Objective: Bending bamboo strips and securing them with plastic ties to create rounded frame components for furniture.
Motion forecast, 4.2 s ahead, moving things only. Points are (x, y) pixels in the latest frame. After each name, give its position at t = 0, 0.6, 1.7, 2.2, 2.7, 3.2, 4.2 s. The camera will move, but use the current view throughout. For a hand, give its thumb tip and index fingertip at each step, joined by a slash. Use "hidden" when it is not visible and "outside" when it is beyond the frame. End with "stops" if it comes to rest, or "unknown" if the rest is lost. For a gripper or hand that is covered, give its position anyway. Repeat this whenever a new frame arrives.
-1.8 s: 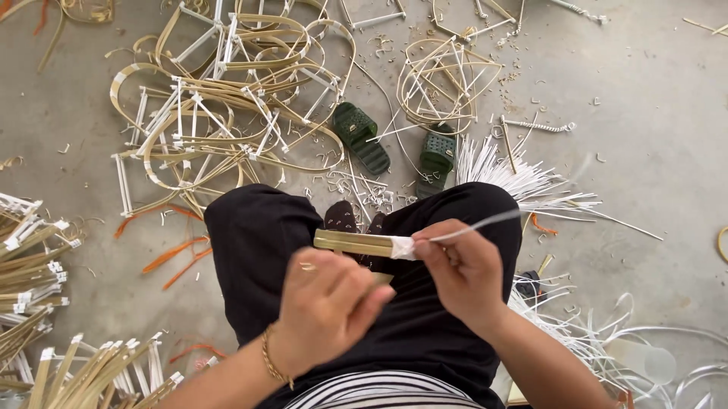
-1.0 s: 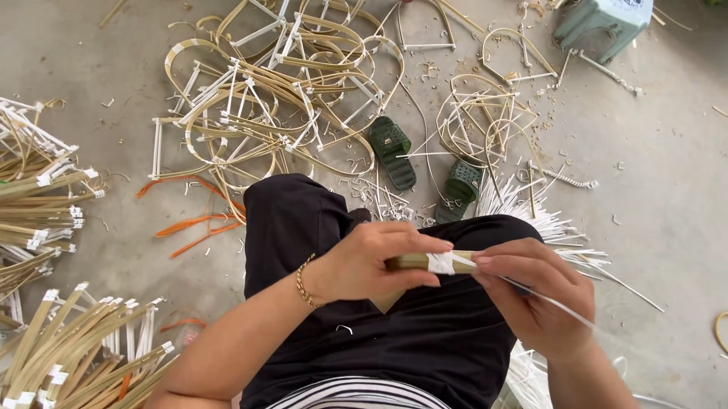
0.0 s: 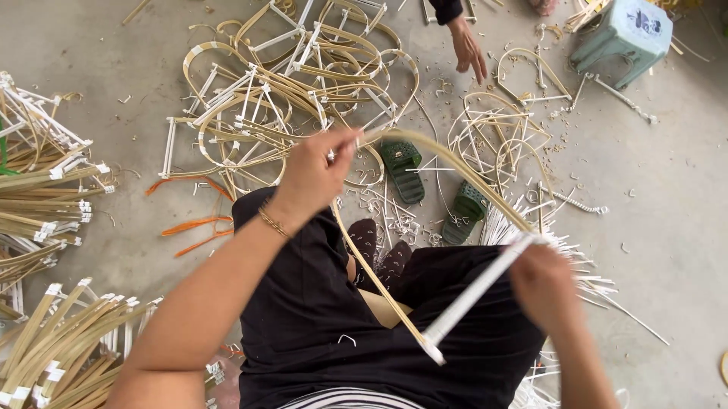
U-shaped bamboo frame with white crossbars: (427, 216) (442, 240) (463, 237) (466, 240) (469, 238) (473, 241) (475, 260)
white plastic binding strip: (358, 141) (414, 221) (427, 238) (424, 245) (422, 243) (419, 245) (416, 235)
left hand: (356, 151)/(368, 133) (388, 227)/(397, 223) (411, 238)/(418, 232) (414, 243)/(420, 239) (415, 244)/(419, 242) (413, 243)/(419, 243) (407, 237)/(410, 230)
right hand: (506, 251)/(499, 240) (455, 225)/(451, 220) (418, 246)/(426, 246) (418, 249)/(418, 244) (424, 251)/(419, 241) (442, 237)/(446, 235) (416, 241)/(421, 234)

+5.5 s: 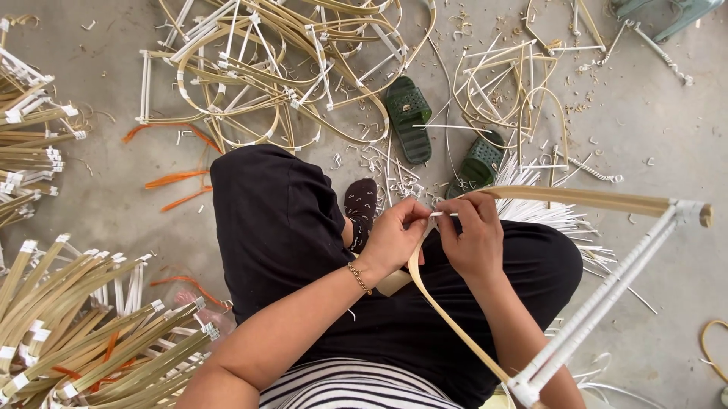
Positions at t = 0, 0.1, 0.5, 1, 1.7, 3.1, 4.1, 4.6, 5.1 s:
U-shaped bamboo frame with white crossbars: (500, 239) (502, 239) (489, 222) (504, 237) (505, 248) (365, 313) (405, 218) (417, 207) (454, 232)
white plastic binding strip: (437, 215) (438, 213) (435, 213) (433, 207) (432, 213) (414, 347) (434, 236) (449, 236) (531, 257)
green-handled scissors: hidden hidden hidden hidden hidden (591, 332) (495, 289) (510, 296) (562, 341)
left hand: (427, 220)/(431, 219) (429, 220)/(432, 218) (426, 218)/(427, 214) (427, 217)/(428, 214) (421, 216)/(431, 206) (401, 319)/(395, 345) (397, 231)/(410, 247) (410, 232)/(426, 242) (482, 242)/(498, 243)
right hand: (443, 213)/(444, 203) (445, 204)/(443, 198) (450, 214)/(435, 233) (440, 211)/(444, 198) (447, 225)/(442, 226) (468, 373)/(468, 380) (475, 300)/(481, 295) (486, 307)/(494, 288) (505, 334)/(533, 294)

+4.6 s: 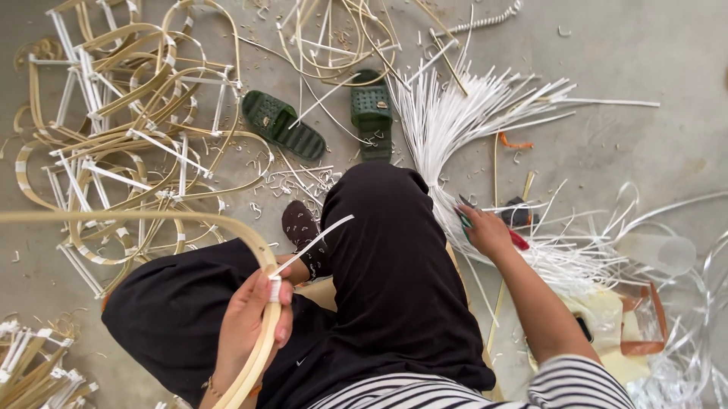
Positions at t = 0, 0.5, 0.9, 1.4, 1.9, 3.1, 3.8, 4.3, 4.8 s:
U-shaped bamboo frame with white crossbars: (250, 250) (271, 263) (297, 291) (248, 203) (280, 206) (288, 257) (310, 265) (352, 238) (353, 284)
white plastic binding strip: (309, 244) (357, 229) (386, 267) hidden hidden hidden hidden hidden hidden
green-handled scissors: (465, 215) (430, 290) (376, 292) hidden hidden hidden hidden hidden (463, 218)
left hand: (261, 277)/(290, 269) (296, 256)/(326, 235) (301, 281)/(332, 257) (288, 236)/(309, 224) (261, 258)/(260, 249) (206, 267)/(187, 239) (210, 303)/(211, 270) (243, 386)/(205, 342) (182, 379)/(209, 329)
right hand: (469, 229)/(463, 208) (431, 289)/(423, 238) (388, 290)/(368, 247) (474, 211)/(473, 184) (331, 232)/(309, 205) (363, 293)/(350, 258) (389, 259)/(384, 225) (378, 208)/(366, 172) (356, 235)/(342, 215)

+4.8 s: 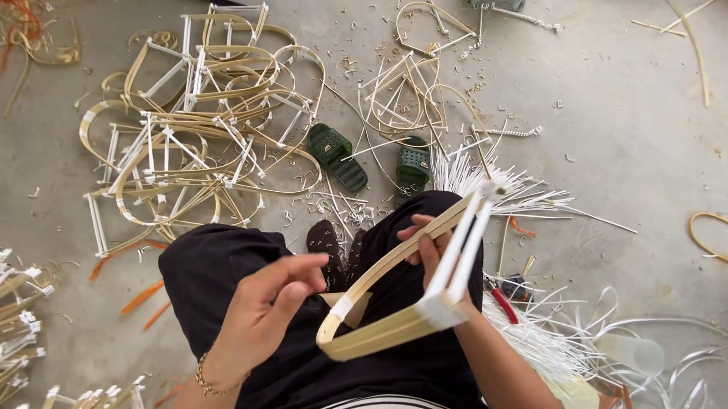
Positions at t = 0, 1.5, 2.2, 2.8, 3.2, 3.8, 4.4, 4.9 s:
U-shaped bamboo frame with white crossbars: (409, 278) (305, 302) (355, 365) (326, 340) (374, 310) (327, 272) (281, 129) (277, 103)
red-handled pruning shears: (502, 302) (488, 295) (463, 323) (503, 282) (521, 292) (524, 304) hidden hidden
left hand: (308, 284)/(325, 259) (363, 286)/(370, 303) (405, 303)/(411, 311) (367, 297)/(376, 289) (349, 293)/(335, 251) (298, 307)/(309, 318) (260, 147)/(278, 154) (274, 135)/(292, 142)
right hand: (425, 237)/(415, 220) (479, 314)/(503, 306) (471, 348)/(469, 315) (485, 309)/(491, 292) (503, 309)/(522, 316) (489, 284)/(492, 286) (466, 249)/(469, 252) (397, 167)/(401, 168)

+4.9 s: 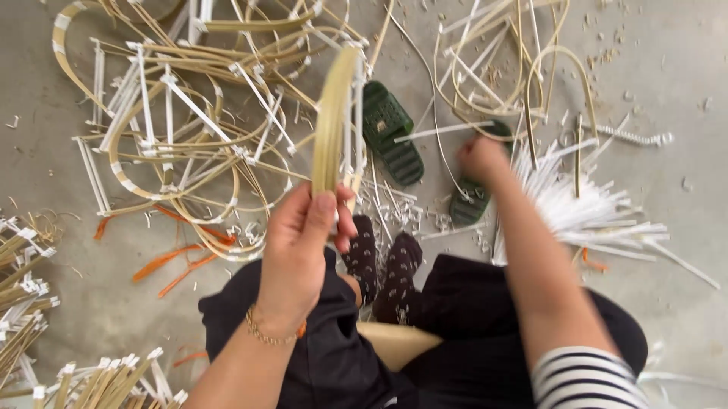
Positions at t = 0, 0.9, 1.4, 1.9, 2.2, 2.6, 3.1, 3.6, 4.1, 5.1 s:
U-shaped bamboo frame with white crossbars: (336, 131) (404, 292) (418, 406) (376, 379) (374, 340) (388, 357) (385, 352) (380, 364) (378, 372) (397, 355)
white plastic binding strip: hidden (487, 210) (443, 339) (472, 309) (706, 305) (627, 402) outside outside outside (392, 389)
left hand: (326, 198)/(350, 200) (363, 317)/(374, 310) (405, 404)/(393, 384) (333, 352)/(341, 340) (317, 301)/(326, 302) (377, 318)/(378, 338) (372, 339)/(373, 345) (375, 378)/(379, 334) (376, 375)/(382, 346) (390, 341)/(392, 345)
right hand: (463, 153)/(466, 153) (508, 197)/(492, 197) (425, 342)/(413, 333) (632, 306)/(612, 298) outside outside (386, 385)/outside (383, 376)/(384, 392) (383, 384)/(393, 394) outside

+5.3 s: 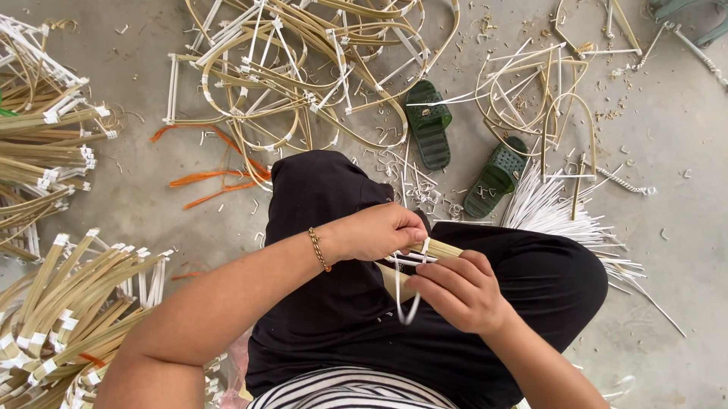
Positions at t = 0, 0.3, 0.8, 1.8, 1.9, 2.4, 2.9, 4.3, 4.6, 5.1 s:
U-shaped bamboo frame with white crossbars: (430, 251) (435, 254) (438, 251) (440, 255) (442, 257) (431, 248) (424, 253) (446, 264) (445, 263) (433, 261)
white plastic binding strip: (406, 307) (417, 343) (429, 241) (421, 214) (434, 229) (403, 298) (473, 307) (396, 275) (423, 254) (496, 301)
left hand: (427, 235)/(421, 247) (423, 246)/(426, 234) (421, 259)/(423, 238) (417, 259)/(429, 238) (417, 260)/(428, 239) (420, 254)/(428, 236) (422, 262)/(435, 242) (417, 276)/(429, 249) (420, 267)/(434, 250) (419, 271)/(428, 252)
right hand: (419, 284)/(414, 276) (408, 296)/(420, 283) (476, 250)/(478, 238) (423, 223)/(423, 232) (445, 196)/(452, 196) (417, 277)/(413, 275) (461, 246)/(460, 254) (433, 210)/(436, 223) (458, 218)/(461, 221) (457, 238)/(459, 241)

